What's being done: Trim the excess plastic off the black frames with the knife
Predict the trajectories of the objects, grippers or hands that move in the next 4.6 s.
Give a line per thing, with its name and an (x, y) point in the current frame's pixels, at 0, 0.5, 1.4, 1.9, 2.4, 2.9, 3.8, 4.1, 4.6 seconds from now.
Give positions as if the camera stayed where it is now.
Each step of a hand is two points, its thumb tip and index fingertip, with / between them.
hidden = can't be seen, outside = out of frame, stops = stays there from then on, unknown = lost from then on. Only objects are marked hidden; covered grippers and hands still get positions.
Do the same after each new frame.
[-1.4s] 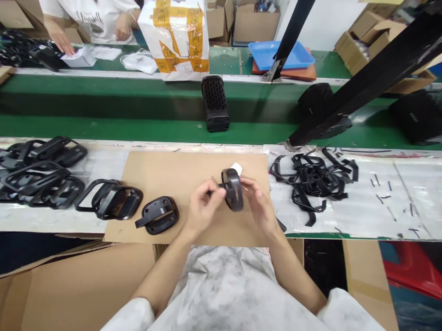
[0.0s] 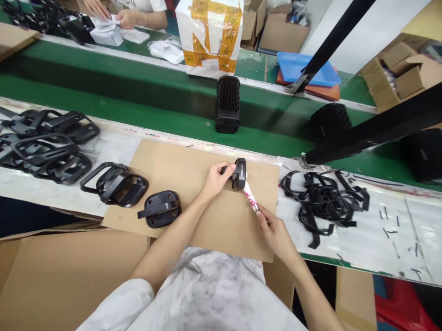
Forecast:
black plastic frame with handle: (238, 175) (237, 183) (237, 177) (238, 176) (229, 184) (239, 188) (239, 175) (239, 174) (228, 178)
hammer with white-wrapped head: (256, 209) (277, 194) (254, 209) (275, 198) (276, 196) (267, 200) (269, 197) (262, 200) (263, 200)
left hand: (238, 165)/(226, 177) (225, 155)/(217, 178) (232, 168)/(222, 181) (232, 165)/(224, 179) (209, 163)/(203, 183) (223, 164)/(219, 186) (236, 161)/(225, 174) (235, 162)/(223, 176) (216, 155)/(208, 173)
right hand: (261, 212)/(254, 207) (256, 210)/(264, 198) (260, 211)/(251, 205) (268, 206)/(258, 201) (264, 212)/(269, 208) (249, 213)/(253, 203) (270, 204)/(262, 196) (262, 208)/(256, 200) (265, 210)/(264, 199)

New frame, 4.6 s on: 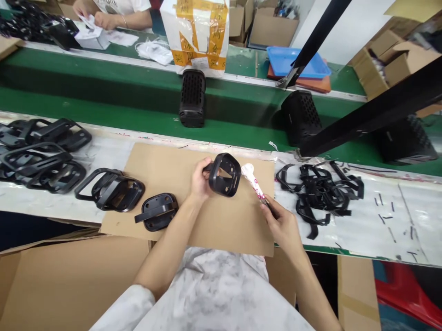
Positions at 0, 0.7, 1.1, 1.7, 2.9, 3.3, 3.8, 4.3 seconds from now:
black plastic frame with handle: (224, 175) (248, 223) (250, 214) (228, 201) (58, 163) (100, 146) stops
black plastic frame with handle: (101, 188) (101, 188) (101, 188) (101, 188) (101, 188) (101, 188) (158, 197) (224, 207)
hammer with white-wrapped head: (260, 195) (272, 206) (272, 206) (272, 206) hidden (256, 205) (275, 202) (276, 205)
left hand: (210, 153)/(204, 172) (243, 236)/(239, 207) (233, 231)/(232, 221) (213, 191)/(217, 193) (34, 150)/(51, 146) (86, 155)/(80, 149) unknown
right hand: (262, 205)/(261, 194) (252, 200)/(246, 190) (256, 196)/(251, 185) (247, 212)/(236, 224) unknown

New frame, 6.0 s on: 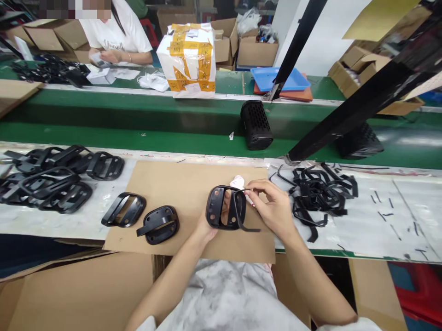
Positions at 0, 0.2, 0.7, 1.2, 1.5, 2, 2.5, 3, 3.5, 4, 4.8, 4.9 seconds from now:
black plastic frame with handle: hidden (232, 210) (235, 212) (241, 211) (239, 212) (240, 211) (235, 213) (236, 216) (239, 214) (244, 203) (218, 178) (222, 177)
thin bent black strip: (238, 211) (236, 207) (230, 203) hidden hidden hidden hidden hidden hidden hidden hidden hidden
right hand: (247, 191)/(244, 193) (242, 192)/(239, 195) (245, 196)/(246, 197) (237, 211)/(242, 188) (236, 214)/(241, 190) (237, 211)/(243, 191) (232, 215)/(237, 193) (235, 220)/(237, 195) (238, 217)/(237, 193) (246, 197)/(250, 176) (253, 209)/(254, 203) (256, 208)/(256, 208)

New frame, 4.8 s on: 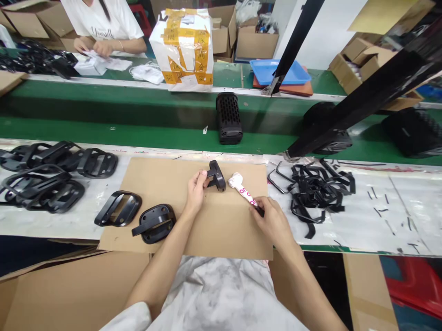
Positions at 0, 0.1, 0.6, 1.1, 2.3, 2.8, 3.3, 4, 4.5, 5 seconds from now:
black plastic frame with handle: (215, 176) (220, 174) (222, 177) (222, 175) (217, 183) (224, 186) (230, 188) (227, 178) (226, 178) (222, 179)
hammer with white-wrapped head: (255, 204) (256, 202) (244, 204) (244, 200) (270, 191) (246, 199) (250, 192) (245, 201) (253, 195) (252, 200)
left hand: (205, 170)/(204, 184) (210, 170)/(208, 184) (215, 168)/(209, 181) (215, 168)/(210, 181) (194, 162)/(198, 185) unknown
right hand: (252, 206)/(253, 200) (254, 206)/(254, 206) (243, 204)/(240, 211) (247, 203)/(240, 204) (252, 207)/(259, 202) (235, 207)/(239, 209) (236, 198)/(238, 200) (249, 202)/(244, 209) (250, 202)/(248, 214) (252, 200)/(251, 191)

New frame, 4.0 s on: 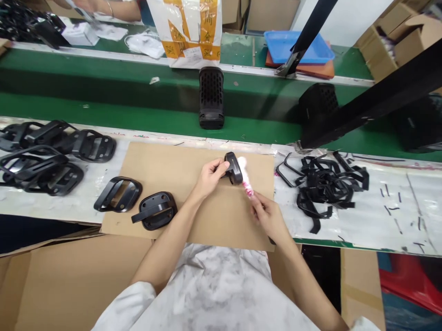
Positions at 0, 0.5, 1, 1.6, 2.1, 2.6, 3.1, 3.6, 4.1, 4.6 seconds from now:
black plastic frame with handle: (233, 168) (232, 168) (228, 169) (243, 190) (247, 207) (251, 204) (247, 214) (222, 200) outside hidden
hammer with white-wrapped head: (250, 193) (259, 188) (257, 192) (262, 198) stops
left hand: (230, 161)/(217, 174) (229, 161)/(216, 174) (210, 146)/(209, 169) (220, 166)/(224, 188) (252, 234)/(241, 233) (217, 187)/(229, 199) (220, 183)/(225, 206) (209, 216)/(204, 214) outside unknown
right hand: (255, 195)/(248, 201) (256, 195)/(253, 206) (258, 193)/(257, 183) (256, 198)/(245, 166) (257, 210)/(237, 178) (244, 224)/(256, 171) (239, 229)/(254, 182) (223, 225)/(238, 175) (230, 212)/(227, 206) (231, 207)/(229, 204)

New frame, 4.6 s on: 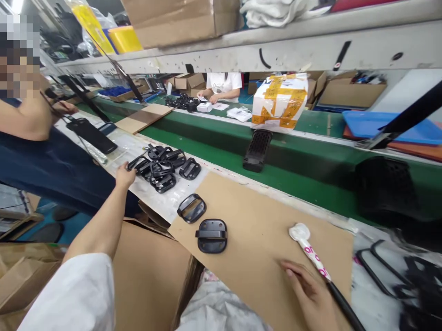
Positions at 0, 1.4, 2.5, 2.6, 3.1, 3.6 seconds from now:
black plastic frame with handle: (191, 208) (290, 276) (289, 250) (289, 248) (292, 252) (286, 249)
thin bent black strip: hidden (375, 250) (298, 244) (291, 243) (286, 244) (286, 246)
right hand: (286, 270)/(280, 265) (364, 254)/(366, 263) (312, 286)/(299, 267) (309, 282)/(294, 261) (303, 282)/(286, 262) (304, 286)/(288, 266)

